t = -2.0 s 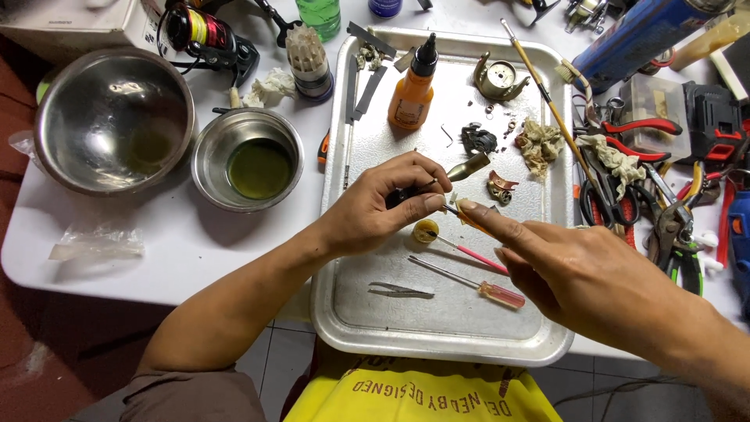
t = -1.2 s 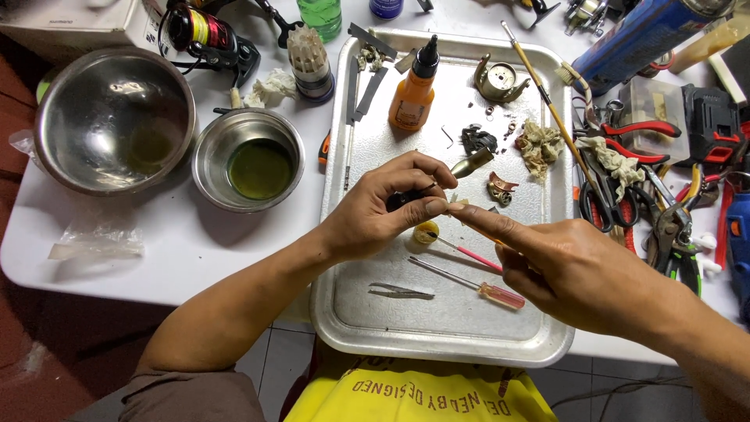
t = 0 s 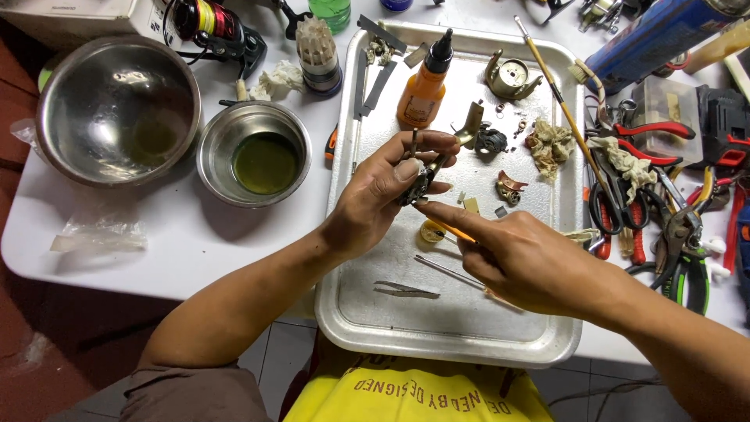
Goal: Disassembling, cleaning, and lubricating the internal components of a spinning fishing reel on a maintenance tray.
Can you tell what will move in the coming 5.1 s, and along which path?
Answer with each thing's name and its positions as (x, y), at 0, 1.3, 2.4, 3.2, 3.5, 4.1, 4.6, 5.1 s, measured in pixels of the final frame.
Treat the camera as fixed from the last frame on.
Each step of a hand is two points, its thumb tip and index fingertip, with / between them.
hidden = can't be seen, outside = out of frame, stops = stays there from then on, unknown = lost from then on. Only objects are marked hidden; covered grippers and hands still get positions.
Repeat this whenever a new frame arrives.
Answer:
yellow-handled screwdriver: (462, 234) (445, 218) (441, 216) (439, 216) (449, 221) (441, 217) (437, 215) (436, 213)
left hand: (413, 167)/(449, 141) (424, 203)/(446, 136) (431, 213)/(455, 137) (430, 197)/(456, 142) (433, 199)/(456, 136) (430, 197)/(451, 131) (430, 195)/(449, 125) (425, 195)/(445, 124)
right hand: (468, 249)/(417, 199) (452, 232)/(454, 232) (447, 224)/(444, 224) (440, 226)/(453, 229) (431, 234)/(426, 193) (434, 228)/(453, 234) (434, 224)/(450, 240) (434, 219)/(449, 238)

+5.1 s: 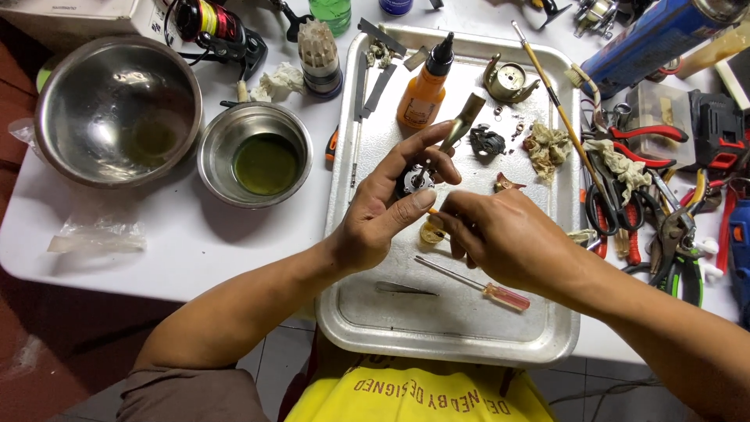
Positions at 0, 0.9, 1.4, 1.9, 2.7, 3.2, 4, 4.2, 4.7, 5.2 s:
black spinning reel body with metal foot: (416, 181) (415, 179) (414, 180) (416, 181) (399, 174) (391, 185) stops
yellow-handled screwdriver: (436, 213) (434, 214) (435, 213) (435, 214) (497, 225) (435, 222) (455, 228) (454, 228) (456, 228) (458, 233)
left hand: (428, 194)/(447, 125) (425, 192)/(444, 123) (426, 192)/(442, 124) (426, 194)/(443, 123) (376, 137)/(408, 95) (366, 130)/(421, 106) (371, 136)/(423, 124) (371, 136)/(423, 124) (375, 140)/(424, 125) (370, 141)/(417, 128)
right hand: (435, 219)/(449, 238) (433, 220)/(450, 245) (437, 217)/(450, 238) (436, 222)/(448, 243) (533, 265)/(491, 212) (488, 256)/(450, 219) (489, 250)/(448, 223) (488, 252)/(449, 222) (487, 253)/(449, 224) (469, 242)/(433, 223)

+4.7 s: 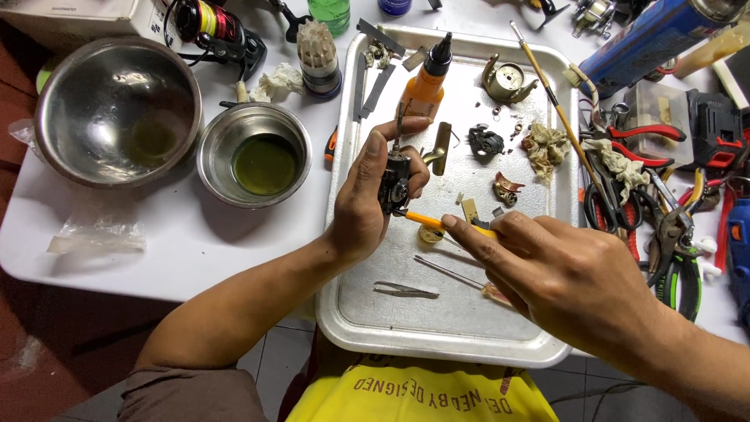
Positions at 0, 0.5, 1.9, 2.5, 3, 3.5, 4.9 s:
black spinning reel body with metal foot: (395, 184) (392, 181) (389, 175) (387, 171) (409, 197) (414, 198) (449, 228)
yellow-handled screwdriver: (457, 227) (460, 233) (443, 227) (499, 186) (488, 216) (481, 224) (489, 224)
left hand: (376, 140)/(425, 125) (372, 141)/(418, 128) (372, 143)/(400, 141) (349, 121)/(420, 118) (376, 149)/(452, 134) (393, 168)/(451, 135) (470, 247)/(471, 207)
right hand: (489, 253)/(451, 223) (471, 241)/(434, 222) (453, 245)/(421, 218) (500, 202)/(512, 187) (478, 232)/(484, 202) (470, 238)/(477, 213) (497, 242)/(494, 219)

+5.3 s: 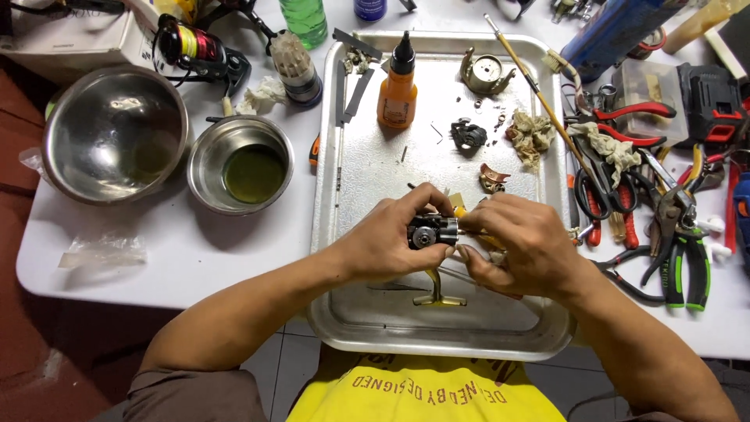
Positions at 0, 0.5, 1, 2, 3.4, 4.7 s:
right hand: (465, 247)/(464, 230) (461, 254)/(457, 227) (457, 263)/(463, 225) (456, 279)/(461, 236) (448, 271)/(467, 240) (447, 283)/(467, 242)

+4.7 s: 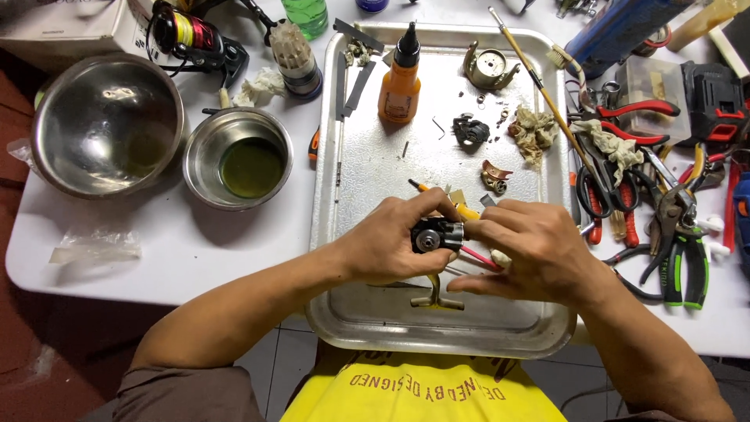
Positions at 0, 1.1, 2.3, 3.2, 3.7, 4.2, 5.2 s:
black spinning reel body with metal foot: (432, 237) (379, 168) (366, 190) (354, 189) stops
crumpled stained tissue: (502, 258) (526, 257) (542, 231) (479, 164) (471, 159) (535, 145) (475, 178)
left hand: (451, 253)/(460, 221) (409, 181)/(393, 148) (378, 168)/(337, 167) (326, 140)/(456, 111) (330, 160)/(490, 170) (323, 199)/(469, 140) (301, 178)/(424, 102)
right hand: (449, 281)/(469, 240) (527, 273)/(537, 243) (549, 240)/(557, 222) (495, 168)/(489, 143) (487, 187)/(477, 169) (554, 145)/(538, 138) (488, 176)/(484, 161)

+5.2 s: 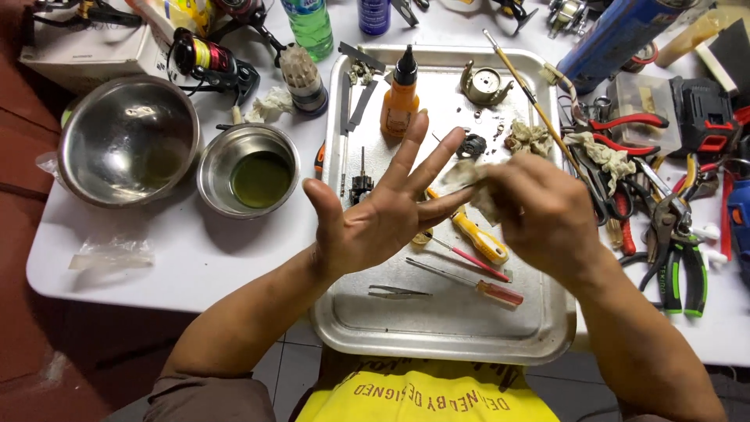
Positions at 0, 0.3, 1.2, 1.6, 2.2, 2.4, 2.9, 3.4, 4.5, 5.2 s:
black spinning reel body with metal foot: (361, 190) (361, 190) (361, 190) (361, 190) (361, 190) (361, 190) (344, 199) (387, 183) (449, 206) (456, 217)
crumpled stained tissue: (473, 185) (469, 190) (409, 208) (407, 206) (533, 230) (526, 271) (526, 271) (526, 271) (572, 234) (504, 207)
left hand: (311, 183)/(423, 115) (442, 231)/(459, 143) (410, 213)/(434, 206) (414, 209)/(432, 210) (406, 190)/(400, 129) (352, 153)/(336, 106) (320, 125)/(313, 98) (390, 146)/(388, 122) (437, 191)/(458, 189) (448, 212)/(463, 210)
right hand: (486, 184)/(482, 170) (482, 219)/(491, 184) (564, 147)/(574, 140) (505, 185)/(510, 170) (565, 233)/(556, 214) (528, 249)/(541, 204) (400, 190)/(405, 186) (458, 175)/(449, 170) (581, 247)/(572, 214) (517, 202)/(519, 191)

